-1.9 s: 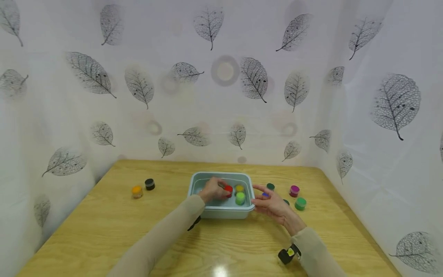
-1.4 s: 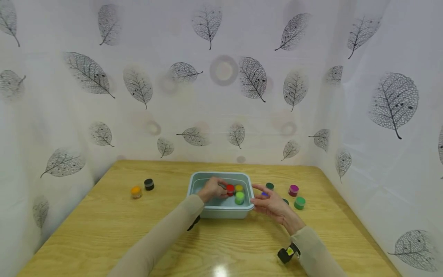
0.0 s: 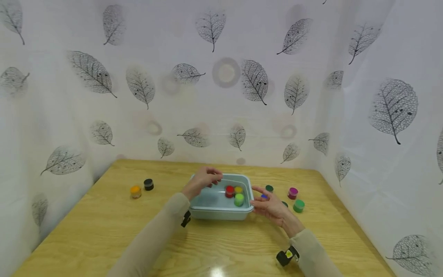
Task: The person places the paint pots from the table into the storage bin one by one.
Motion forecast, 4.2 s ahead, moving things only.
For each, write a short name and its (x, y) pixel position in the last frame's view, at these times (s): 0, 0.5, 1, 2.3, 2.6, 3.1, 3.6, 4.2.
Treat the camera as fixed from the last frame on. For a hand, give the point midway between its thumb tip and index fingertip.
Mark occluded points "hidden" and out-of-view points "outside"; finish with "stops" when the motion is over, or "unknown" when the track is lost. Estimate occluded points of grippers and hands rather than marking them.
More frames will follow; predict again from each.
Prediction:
left hand: (222, 176) (209, 171) (196, 169) (151, 173) (144, 176) (139, 183) (139, 190) (139, 191)

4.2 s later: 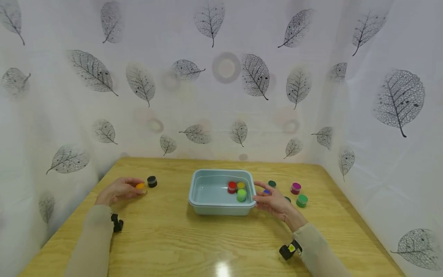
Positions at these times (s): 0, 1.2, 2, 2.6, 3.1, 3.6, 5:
orange paint pot: (141, 188) (151, 177) (165, 173) (181, 175) (194, 176) (211, 181) (228, 190)
left hand: (142, 188) (153, 176) (167, 173) (183, 174) (197, 176) (214, 182) (229, 192)

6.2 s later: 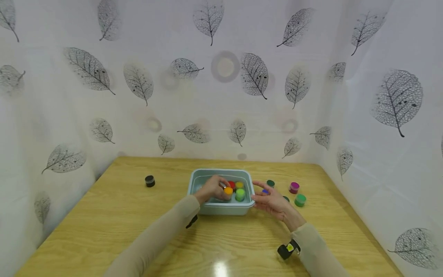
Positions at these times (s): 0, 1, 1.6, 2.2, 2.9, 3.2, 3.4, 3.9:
left hand: (229, 195) (228, 196) (229, 193) (228, 182) (216, 173) (208, 169) (205, 169) (190, 170)

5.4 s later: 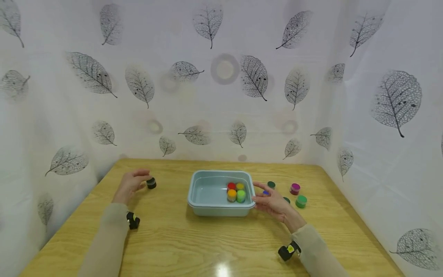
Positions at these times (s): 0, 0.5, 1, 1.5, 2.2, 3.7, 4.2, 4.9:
black paint pot: (151, 182) (153, 183) (153, 183) (154, 182) (167, 175) (206, 172) (214, 174) (221, 179)
left hand: (149, 173) (152, 179) (153, 180) (154, 179) (167, 172) (209, 171) (216, 176) (222, 181)

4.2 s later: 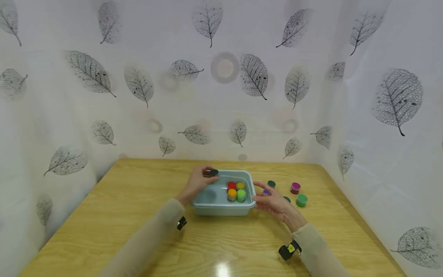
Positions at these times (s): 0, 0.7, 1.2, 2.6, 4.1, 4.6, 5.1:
black paint pot: (214, 174) (221, 179) (222, 185) stops
left hand: (216, 175) (222, 180) (224, 187) (222, 188) (213, 168) (203, 166) (195, 176)
right hand: (253, 190) (253, 190) (253, 190) (253, 190) (253, 190) (254, 191) (262, 188)

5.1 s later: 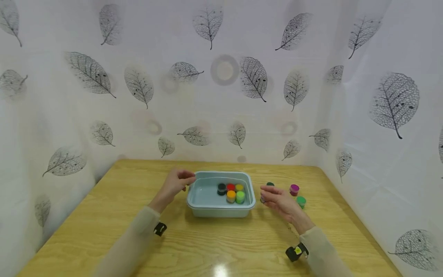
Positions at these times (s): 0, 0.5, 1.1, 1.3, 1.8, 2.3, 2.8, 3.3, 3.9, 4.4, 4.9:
emerald green paint pot: (301, 202) (301, 202) (301, 202) (301, 202) (301, 202) (300, 202) (299, 201) (297, 196) (287, 192) (275, 194) (265, 193)
left hand: (194, 177) (192, 185) stops
right hand: (262, 190) (279, 183) (292, 188) (294, 190) (298, 198) (298, 202) (297, 200) (295, 196) (284, 191) (272, 193) (263, 193)

